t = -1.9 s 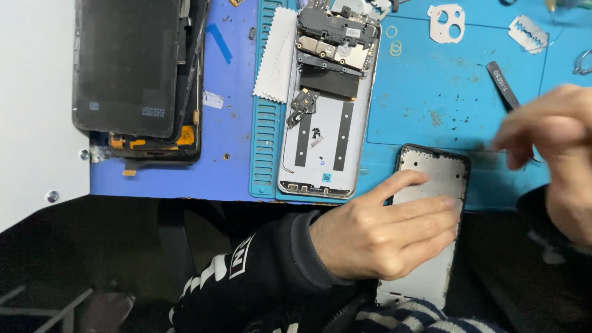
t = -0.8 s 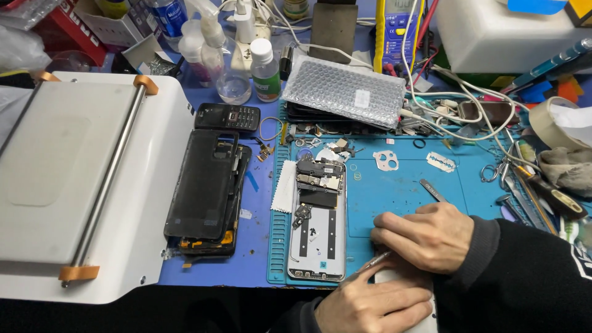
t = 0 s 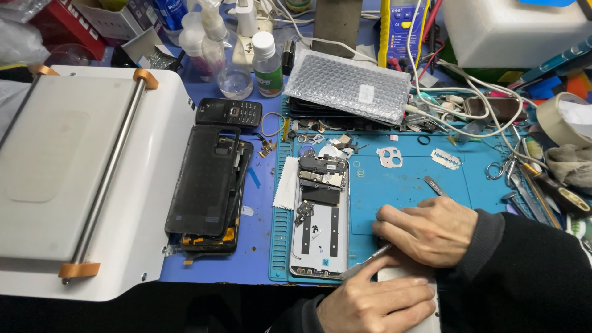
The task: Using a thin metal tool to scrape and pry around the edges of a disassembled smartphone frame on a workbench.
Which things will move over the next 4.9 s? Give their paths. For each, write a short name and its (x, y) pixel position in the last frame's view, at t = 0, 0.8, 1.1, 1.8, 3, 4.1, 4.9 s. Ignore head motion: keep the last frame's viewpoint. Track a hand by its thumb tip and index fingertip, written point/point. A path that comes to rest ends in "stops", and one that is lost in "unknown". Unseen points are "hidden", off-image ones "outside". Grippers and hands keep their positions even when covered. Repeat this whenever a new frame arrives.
phone frame with silver plate and black rim: (407, 292) (404, 284) (400, 296) (403, 297) (427, 250) (422, 265) (416, 274)
thin metal pry tool: (370, 260) (462, 204) (464, 211) (457, 209) (510, 330) (554, 271) (572, 332)
left hand: (414, 313)/(427, 301) (411, 301)/(418, 293) (409, 293)/(420, 285) (411, 294)/(419, 287) (430, 280)/(441, 250) (449, 278)/(452, 252) (445, 291)/(450, 263)
right hand: (393, 245)/(380, 224) (459, 217)/(453, 199) (455, 208)/(467, 210) (458, 215)/(443, 198) (483, 285)/(476, 260) (518, 263)/(538, 260) (506, 289)/(516, 297)

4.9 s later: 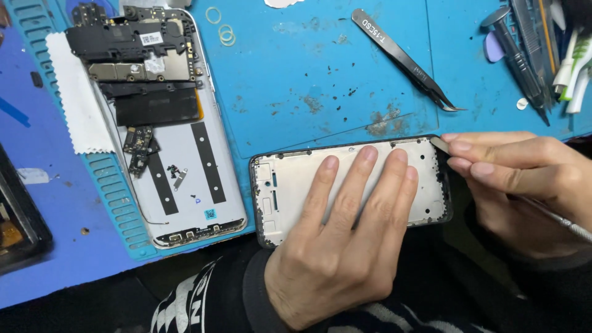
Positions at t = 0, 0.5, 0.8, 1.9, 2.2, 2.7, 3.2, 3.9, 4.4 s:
thin metal pry tool: (536, 206) (536, 188) (537, 183) (532, 179) (537, 168) (527, 162) (536, 161) (562, 143) (461, 164)
left hand: (393, 211)/(403, 164) (388, 220)/(399, 172) (393, 217)/(401, 172) (392, 218)/(400, 171) (391, 214)/(399, 170) (390, 215)/(398, 169) (393, 214)/(402, 169) (387, 217)/(402, 171) (390, 219)/(401, 176)
right hand: (464, 156)/(477, 169) (464, 161)/(489, 164) (468, 152)/(492, 155) (459, 158)/(488, 158) (481, 149)/(495, 156) (461, 136)/(472, 148) (471, 141)/(493, 142) (520, 118)/(500, 120) (459, 144)/(432, 128)

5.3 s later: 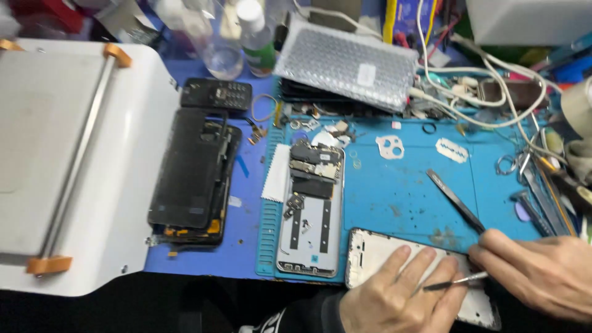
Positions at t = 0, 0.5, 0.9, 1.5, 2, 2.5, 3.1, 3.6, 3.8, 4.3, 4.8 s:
phone frame with silver plate and black rim: (421, 277) (422, 275) (416, 273) (414, 273) (412, 267) (428, 265) (418, 270) stops
thin metal pry tool: (481, 276) (480, 257) (513, 232) (419, 209) (575, 234) (568, 279) outside outside outside outside outside
left hand: (448, 299)/(452, 275) (444, 295)/(453, 277) (443, 298)/(449, 273) (440, 296)/(453, 268) (437, 288)/(447, 265) (454, 282)/(462, 254) (449, 291)/(460, 264) (446, 292)/(457, 264) stops
right hand: (503, 274)/(476, 249) (488, 266)/(477, 241) (502, 235)/(505, 221) (421, 221)/(415, 207) (533, 217)/(512, 213) (532, 264)/(556, 263) (497, 285)/(507, 281) (515, 301)/(503, 282) (519, 303)/(510, 295) (512, 313)/(502, 289) (514, 291)/(505, 280)

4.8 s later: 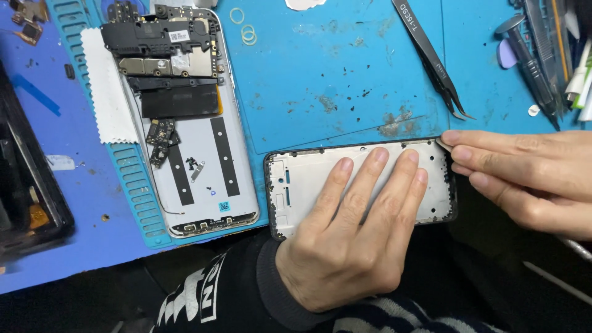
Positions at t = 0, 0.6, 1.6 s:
thin metal pry tool: (550, 231) (540, 247) (530, 193)
right hand: (480, 171)/(473, 161) (486, 181)/(478, 166) (492, 177)/(473, 163)

